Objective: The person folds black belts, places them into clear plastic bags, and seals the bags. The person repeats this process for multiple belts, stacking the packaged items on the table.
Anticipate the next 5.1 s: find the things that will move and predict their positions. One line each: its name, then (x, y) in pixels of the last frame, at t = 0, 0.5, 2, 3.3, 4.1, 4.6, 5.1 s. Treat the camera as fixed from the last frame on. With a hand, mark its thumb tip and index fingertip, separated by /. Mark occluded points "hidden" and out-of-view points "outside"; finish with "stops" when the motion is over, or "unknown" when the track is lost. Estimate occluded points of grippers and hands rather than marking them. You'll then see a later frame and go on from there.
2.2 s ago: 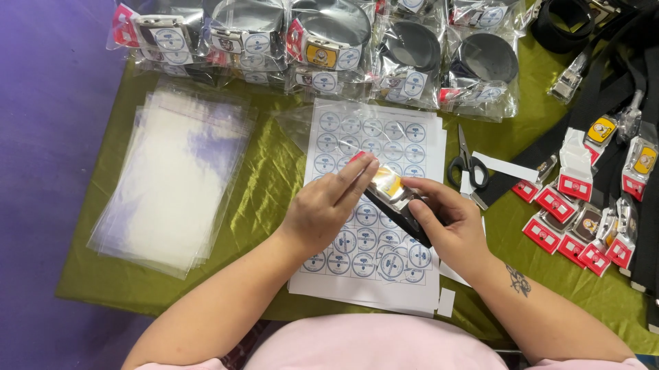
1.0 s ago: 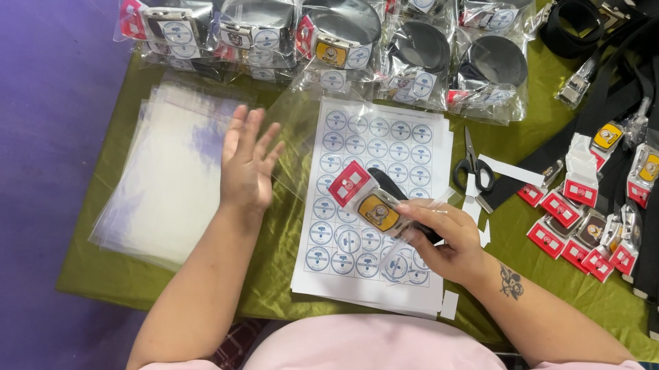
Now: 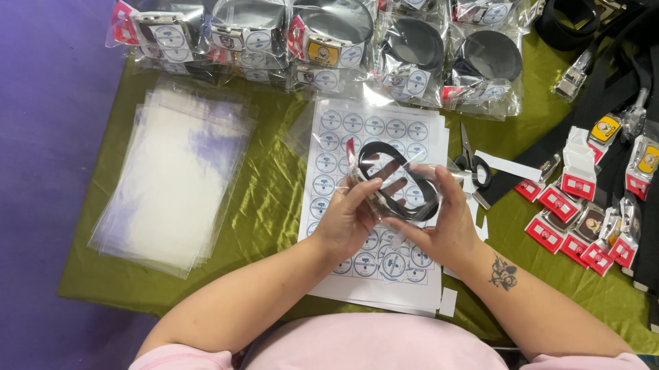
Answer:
coiled black belt with yellow buckle and red tag: (395, 182) (378, 166) (373, 154) (368, 171) (379, 163) (383, 159) (381, 166)
clear plastic bag: (369, 159) (358, 154) (355, 149) (341, 156) (372, 171) (393, 175) (394, 179)
left hand: (378, 182)/(376, 166) (365, 174)/(366, 150) (381, 175)/(367, 147) (332, 167)/(366, 143) (376, 184)/(388, 164) (394, 199)/(390, 159) (378, 182)/(381, 153)
right hand: (389, 215)/(442, 162) (407, 204)/(433, 187) (403, 189)/(403, 173) (401, 203)/(389, 193) (395, 206)/(397, 193) (394, 199)/(396, 187) (384, 207)/(390, 195)

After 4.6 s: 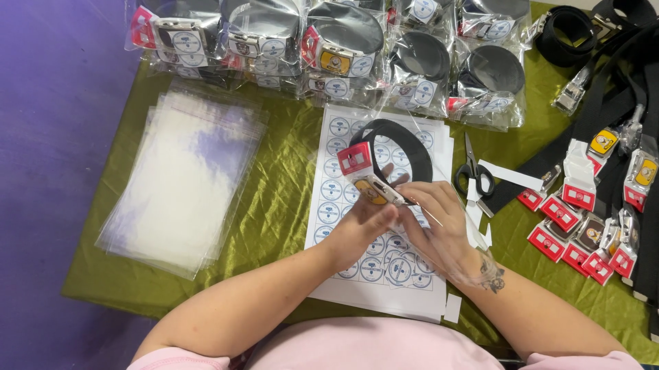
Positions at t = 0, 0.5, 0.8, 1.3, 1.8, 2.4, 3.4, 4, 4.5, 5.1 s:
coiled black belt with yellow buckle and red tag: (386, 164) (385, 171) (379, 168) (380, 167) (384, 161) (365, 144) stops
clear plastic bag: (396, 180) (397, 185) (397, 185) (398, 186) (401, 181) (402, 147) (408, 138) stops
round blue and white logo label: hidden hidden hidden hidden hidden hidden (393, 231) (393, 231) (401, 214) (408, 187)
left hand: (398, 202)/(393, 165) (381, 186)/(384, 159) (376, 182)/(378, 155) (385, 189)/(382, 159) (354, 161)/(328, 127) (369, 175)/(370, 158) (389, 245)/(394, 219) (391, 247)/(390, 215) (397, 210)/(398, 209) (396, 185)/(393, 186)
right hand: (397, 204)/(399, 192) (386, 212)/(392, 199) (388, 210)/(383, 194) (389, 209)/(387, 194) (396, 198)/(390, 183) (457, 157)/(448, 140) (416, 219)/(412, 212) (410, 225)/(407, 218) (408, 218)/(412, 220) (416, 196)/(421, 199)

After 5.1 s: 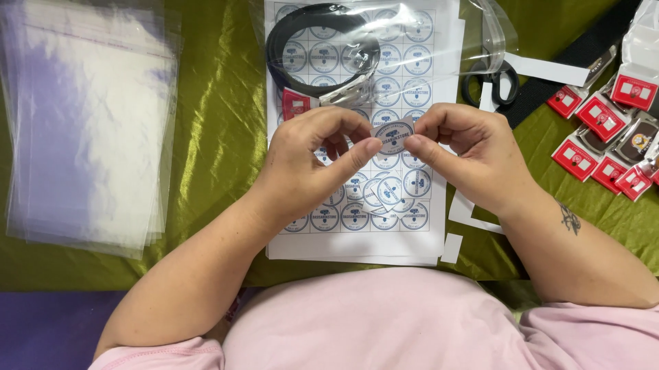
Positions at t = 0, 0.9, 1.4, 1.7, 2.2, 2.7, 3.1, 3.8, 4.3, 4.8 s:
coiled black belt with yellow buckle and red tag: (321, 58) (308, 71) (302, 64) (303, 64) (306, 64) (315, 62) (338, 111) (342, 125) (353, 129) (361, 82)
clear plastic bag: (381, 51) (358, 60) (363, 59) (362, 61) (362, 64) (369, 55) (363, 76) (346, 94) (355, 88) (382, 44)
round blue and white logo label: (393, 137) (475, 63) (368, 95) (346, 103) (332, 111) (340, 106) hidden hidden hidden hidden
left hand: (374, 143)/(372, 139) (259, 72)/(262, 31) (302, 126)/(280, 36) (295, 124)/(281, 35) (296, 124)/(284, 35) (329, 120)/(293, 38) (318, 97)/(293, 63) (301, 60)/(306, 85) (300, 70)/(303, 77) (275, 50)/(284, 55)
right hand: (407, 144)/(413, 146) (487, 57)/(492, 50) (389, 97)/(387, 93) (364, 110)/(361, 97) (350, 118)/(345, 106) (426, 65)/(417, 56) (507, 73)/(510, 31) (392, 91)/(387, 93) (418, 86)/(416, 87) (461, 72)/(457, 71)

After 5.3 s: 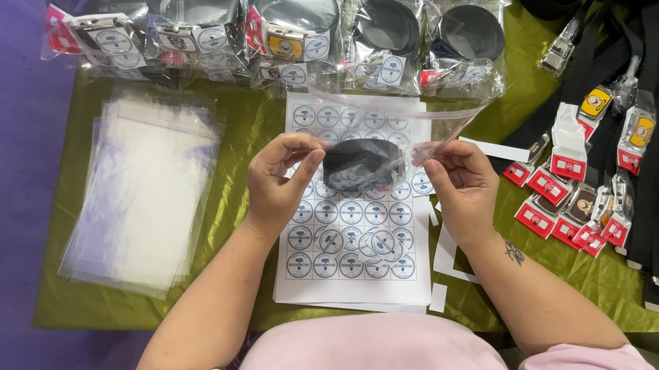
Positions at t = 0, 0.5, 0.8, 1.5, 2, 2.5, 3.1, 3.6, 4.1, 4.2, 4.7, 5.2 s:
coiled black belt with yellow buckle and red tag: (362, 165) (362, 172) (362, 175) (364, 179) (365, 180) (376, 177) (364, 174) (383, 166) (376, 166) (377, 166) (375, 157) (411, 12)
clear plastic bag: (376, 140) (374, 138) (373, 143) (376, 144) (370, 177) (376, 175) (365, 163) (383, 159) (376, 159) (376, 158) (374, 150) (411, 12)
left hand: (323, 151)/(320, 150) (320, 151)/(316, 146) (314, 152)/(304, 142) (316, 152)/(320, 147) (331, 166)/(327, 152) (338, 171)/(327, 128) (336, 151)/(345, 132) (336, 153)/(361, 148) (335, 155)/(348, 134) (335, 155)/(344, 133) (337, 152)/(334, 125) (320, 139)/(327, 123)
right hand: (430, 159)/(436, 150) (434, 161)/(452, 151) (440, 163)/(459, 157) (446, 174)/(463, 179) (430, 183)/(428, 171) (401, 198)/(418, 161) (405, 182)/(397, 164) (408, 172)/(411, 154) (408, 168)/(396, 155) (409, 168)/(396, 154) (410, 169)/(413, 144) (454, 26)/(465, 11)

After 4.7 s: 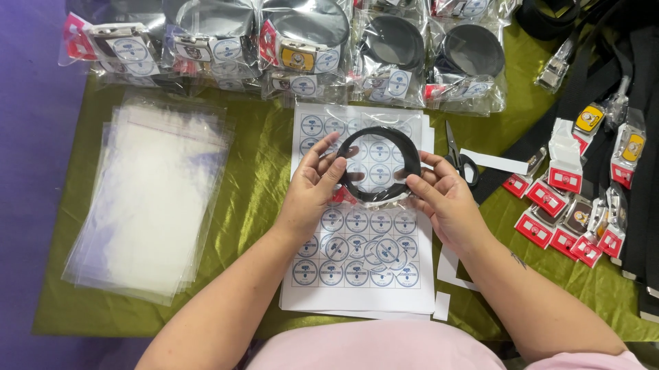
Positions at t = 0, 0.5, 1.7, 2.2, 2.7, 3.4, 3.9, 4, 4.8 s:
coiled black belt with yellow buckle and red tag: (378, 165) (410, 30) (377, 45) stops
clear plastic bag: (378, 158) (410, 30) (376, 46) stops
black belt with silver picture buckle: (618, 103) (618, 103) (618, 103) (618, 103) (612, 106) (612, 104) (628, 92) (629, 87) (359, 93)
left hand: (342, 160)/(337, 134) (325, 147)/(331, 132) (330, 152)/(338, 142) (329, 153)/(339, 145) (331, 156)/(341, 147) (338, 160)/(345, 152) (341, 163)/(347, 154) (343, 163)/(349, 154) (356, 194)/(351, 172)
right hand: (411, 177)/(413, 154) (454, 43)/(462, 30) outside (591, 121)/(615, 106) (605, 128)/(632, 111) (601, 115)/(618, 107) (652, 104)/(646, 123) outside/(646, 119) (393, 190)/(389, 187)

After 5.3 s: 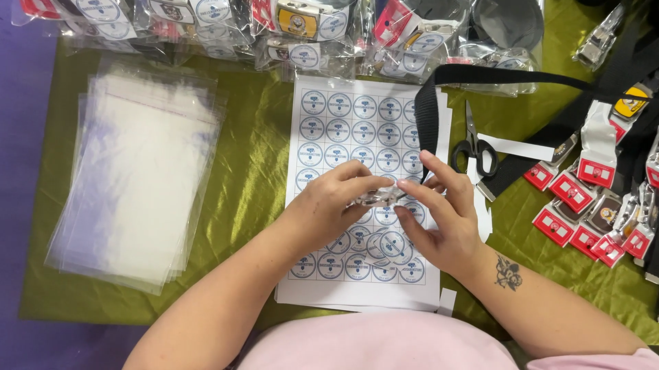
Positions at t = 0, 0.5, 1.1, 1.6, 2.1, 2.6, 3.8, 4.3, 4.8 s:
black belt with silver picture buckle: (453, 75) (463, 95) (438, 201) (459, 190) (461, 188) (413, 189) (385, 195) (337, 177) (331, 180)
left hand: (369, 198)/(384, 182) (378, 186)/(381, 179) (333, 140)/(343, 136) (347, 148)/(354, 132) (384, 196)/(375, 195) (332, 135)/(327, 149) (379, 188)/(370, 188) (383, 193)/(374, 189) (352, 171)/(340, 175)
right hand: (401, 202)/(406, 180) (404, 197)/(406, 202) (401, 211)/(402, 218) (392, 223)/(386, 215) (392, 210)/(392, 206) (410, 184)/(411, 186) (396, 194)/(393, 188) (391, 197)/(390, 193) (402, 191)/(399, 185)

